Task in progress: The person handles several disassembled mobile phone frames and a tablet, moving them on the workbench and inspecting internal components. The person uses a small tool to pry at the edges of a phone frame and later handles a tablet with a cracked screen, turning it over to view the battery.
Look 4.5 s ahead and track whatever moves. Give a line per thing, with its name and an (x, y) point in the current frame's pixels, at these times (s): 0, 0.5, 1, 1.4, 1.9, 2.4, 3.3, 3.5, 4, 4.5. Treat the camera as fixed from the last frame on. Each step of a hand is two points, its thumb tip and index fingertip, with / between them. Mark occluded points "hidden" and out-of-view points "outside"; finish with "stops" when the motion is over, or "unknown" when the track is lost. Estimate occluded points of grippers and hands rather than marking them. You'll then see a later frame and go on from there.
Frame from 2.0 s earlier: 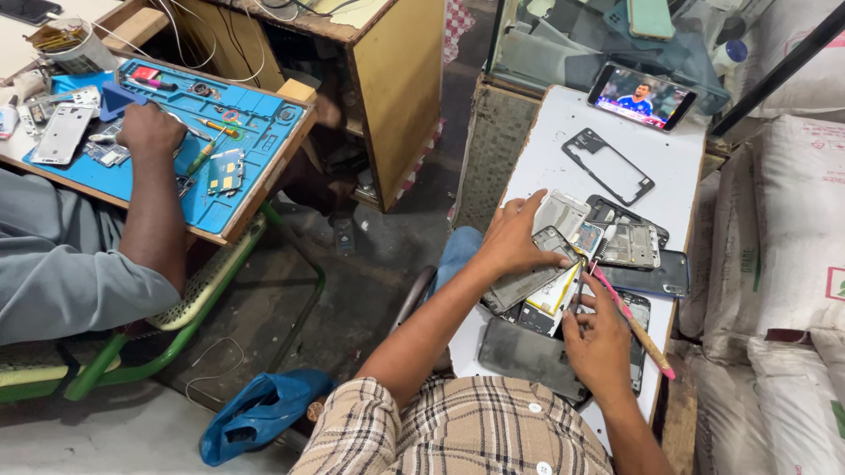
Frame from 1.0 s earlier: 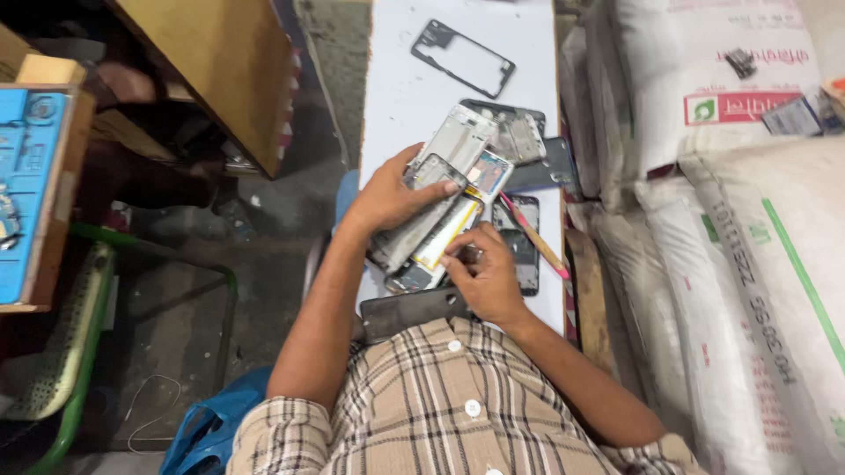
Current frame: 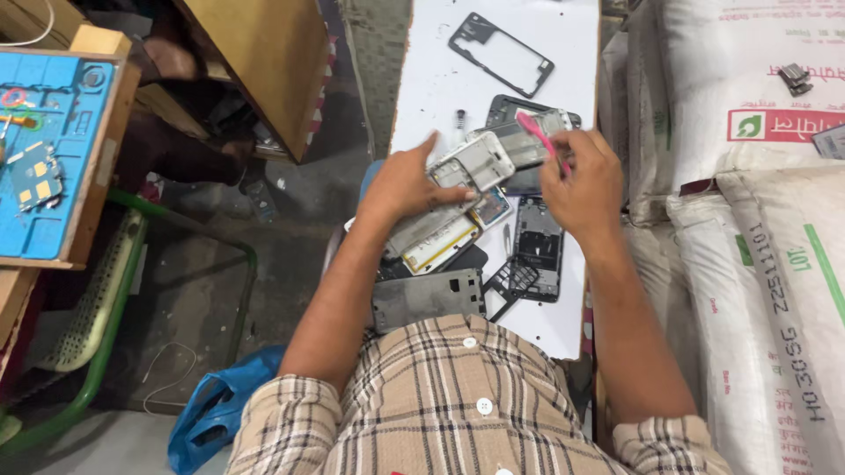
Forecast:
white tablet with exposed battery: (442, 237) (438, 247) (455, 260) (508, 256) stops
pink toothbrush: (554, 152) (509, 122) (588, 115) (603, 139) (549, 100) (530, 97) stops
grey metal phone frame with black rim: (425, 211) (426, 212) (443, 233) (461, 228) (464, 228) (473, 249) (470, 181) (465, 175) (453, 179) (454, 192)
dark grey phone frame: (426, 298) (426, 298) (426, 298) (426, 298) (448, 290) (437, 309) (454, 268) stops
white phone frame: (459, 172) (472, 196) (491, 220) (510, 212) (511, 228) (517, 253) (488, 217) stops
silver phone frame with white rim: (528, 140) (528, 140) (528, 140) (538, 134) (477, 121) (483, 117) stops
black phone chassis: (537, 248) (537, 248) (537, 248) (537, 248) (537, 248) (537, 248) (569, 246) stops
small screwdriver: (461, 124) (478, 144) (526, 137) (568, 130) (481, 99) (476, 92) stops
left hand: (470, 201)/(425, 132) (468, 226)/(468, 166) (492, 248)/(501, 190) (483, 295)/(492, 189) (481, 277)/(505, 198) (480, 301)/(504, 212) (504, 210)/(484, 140) (500, 202)/(482, 135) (414, 221)/(379, 161) (431, 216)/(397, 150)
right hand: (549, 154)/(550, 139) (487, 136)/(470, 128) (570, 113)/(581, 111) (585, 137)/(590, 124) (530, 109)/(522, 85) (550, 160)/(557, 123) (554, 267)/(591, 213) (536, 274)/(561, 224) (513, 288)/(526, 209) (511, 299)/(525, 229)

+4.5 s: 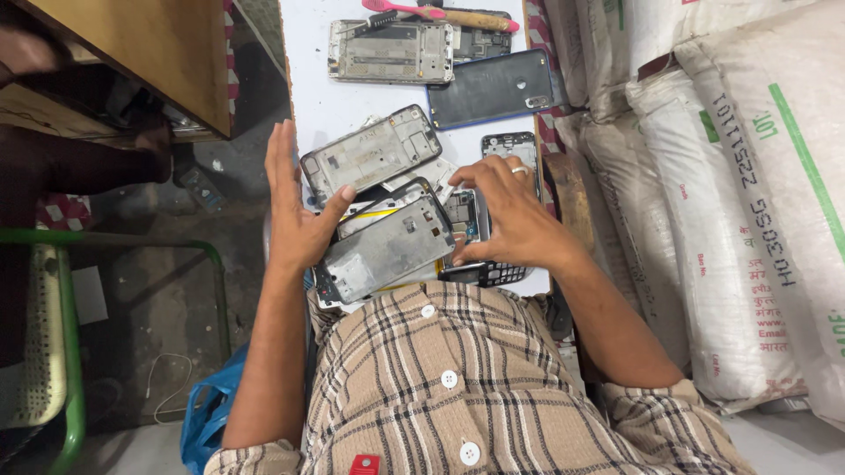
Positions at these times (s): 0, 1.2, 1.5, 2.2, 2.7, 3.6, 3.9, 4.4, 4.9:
white tablet with exposed battery: (403, 241) (428, 247) (406, 254) (378, 283) (378, 273) (387, 270) (382, 274) (383, 268) (370, 286)
grey metal phone frame with black rim: (371, 156) (355, 153) (361, 160) (367, 161) (365, 167) (373, 198) (374, 192) (368, 172) (340, 173)
dark grey phone frame: (388, 248) (369, 249) (374, 248) (378, 250) (378, 256) (372, 268) (375, 263) (366, 254) (335, 266)
black keypad phone housing: (483, 273) (513, 257) (497, 220) hidden hidden (422, 149) stops
left hand: (352, 189)/(288, 123) (326, 181)/(335, 175) (334, 187)/(343, 177) (339, 191)/(347, 181) (340, 194)/(348, 186) (341, 212)/(340, 202) (334, 201)/(332, 189) (330, 191)/(338, 176) (306, 190)/(313, 172)
right hand: (458, 259)/(456, 181) (454, 217)/(443, 191) (482, 231)/(478, 178) (464, 257)/(449, 211) (457, 201)/(444, 161) (449, 141)/(451, 117) (454, 232)/(465, 209) (485, 234)/(471, 209) (426, 289)/(438, 250)

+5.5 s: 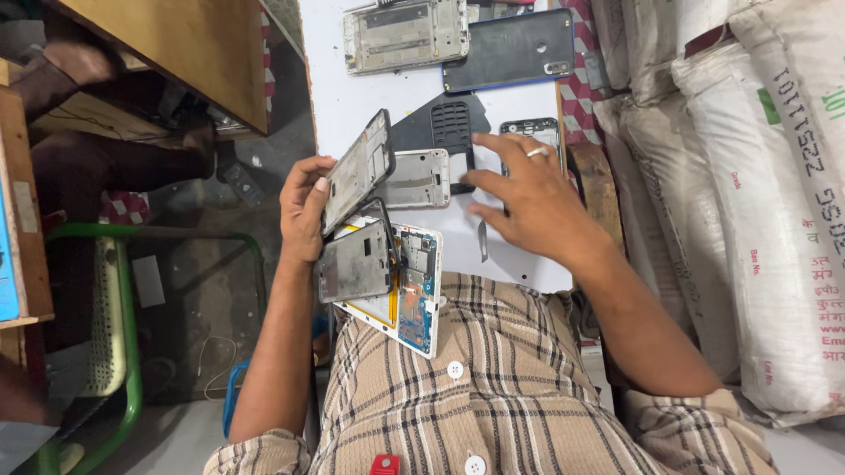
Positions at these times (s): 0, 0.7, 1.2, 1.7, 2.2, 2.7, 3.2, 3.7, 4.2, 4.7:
white tablet with exposed battery: (389, 284) (387, 294) (379, 298) (406, 257) (397, 229) (400, 223) (399, 230) stops
grey metal phone frame with black rim: (357, 172) (371, 165) (380, 204) (392, 174) (392, 168) (372, 158) (404, 174) (408, 175) (408, 178) (447, 82)
dark grey phone frame: (354, 261) (383, 251) (389, 256) (427, 215) (435, 200) (423, 203) (445, 184) (448, 184) (440, 187) (457, 107)
white phone frame: (407, 179) (402, 124) (391, 99) (391, 99) (391, 99) (391, 99) (391, 99) (391, 99) (391, 99) hidden
black keypad phone housing: (452, 139) (466, 110) (460, 102) (460, 102) (460, 102) (460, 102) (460, 102) (460, 102) (460, 102) hidden
small metal pry tool: (483, 240) (483, 240) (483, 240) (483, 240) (483, 240) (483, 240) (494, 238) (499, 250) (509, 258) (518, 259)
left hand: (326, 180)/(331, 162) (321, 183)/(322, 167) (330, 211)/(334, 196) (337, 190)/(339, 175) (336, 175)/(339, 160) (329, 175)/(325, 159) (415, 248)/(358, 167) (403, 244)/(378, 174) (401, 247)/(377, 174) (420, 142)/(414, 57)
right hand: (472, 213)/(467, 180) (460, 166)/(439, 154) (447, 186)/(450, 170) (483, 206)/(478, 162) (473, 168)/(468, 138) (468, 264)/(481, 240) (496, 250)/(487, 239) (503, 261)/(493, 253) (513, 269)/(505, 256) (514, 270)/(505, 260)

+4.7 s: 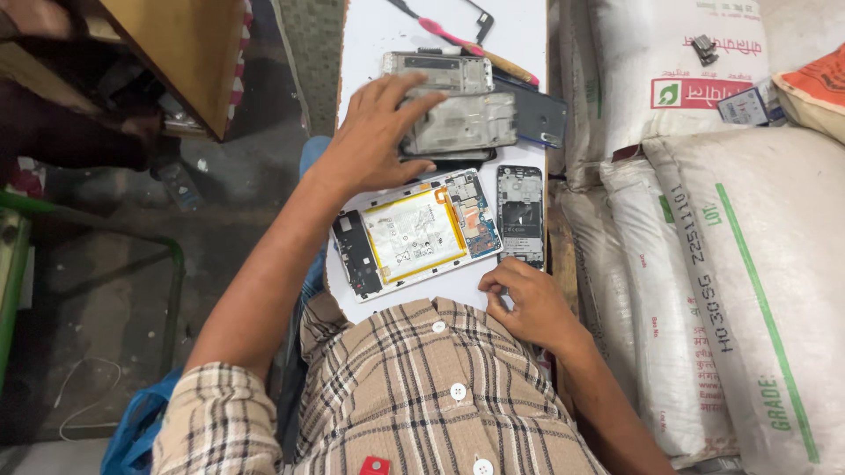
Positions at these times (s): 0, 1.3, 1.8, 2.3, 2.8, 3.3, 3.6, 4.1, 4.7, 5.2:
white tablet with exposed battery: (416, 234) (432, 221) (409, 191) (408, 204) (403, 203) (389, 186) (391, 196) (404, 214) (403, 210) (401, 206)
grey metal phone frame with black rim: (457, 124) (447, 148) stops
dark grey phone frame: (442, 150) (396, 138) stops
small metal pry tool: (491, 289) (536, 247) (512, 243) (485, 235) (474, 233) (482, 236) (472, 234) stops
left hand: (426, 169)/(439, 96) (407, 270)/(402, 202) (335, 187)/(426, 186) (358, 179)/(438, 190) (339, 178)/(431, 184) (328, 183)/(420, 180) (336, 182)/(419, 185) (336, 226)/(431, 197) (368, 217)/(426, 197) (363, 199)/(430, 195)
right hand: (490, 296)/(484, 287) (542, 241)/(552, 221) (518, 241)/(529, 216) (482, 234)/(486, 228) (474, 241)/(479, 223) (479, 241)/(479, 229) (468, 237)/(469, 228) stops

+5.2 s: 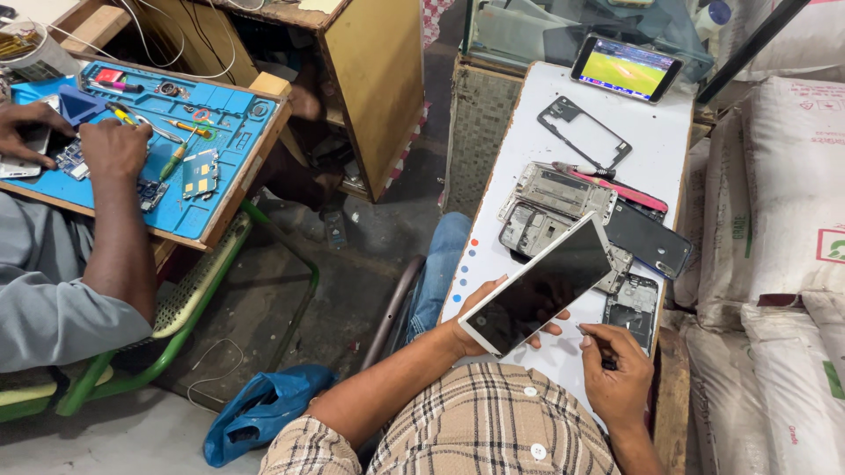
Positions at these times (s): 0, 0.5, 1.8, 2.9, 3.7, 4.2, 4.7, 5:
white tablet with exposed battery: (537, 285) (535, 283) (536, 287) (533, 287) (565, 309) stops
small metal pry tool: (586, 334) (585, 333) (583, 334) (588, 332) (632, 334) (611, 333) (599, 331) (592, 333)
left hand: (502, 271)/(559, 285) (504, 268)/(561, 286) (515, 266)/(565, 287) (501, 290)/(551, 277) (535, 308)/(527, 250) (534, 304)/(536, 260) (536, 305)/(537, 264) (537, 307)/(540, 267)
right hand: (585, 337)/(584, 325) (584, 338)/(584, 326) (581, 339)/(581, 327) (586, 336)/(587, 325) (640, 336)/(638, 327) (614, 339)/(611, 331) (602, 339)/(601, 328) (596, 339)/(597, 329)

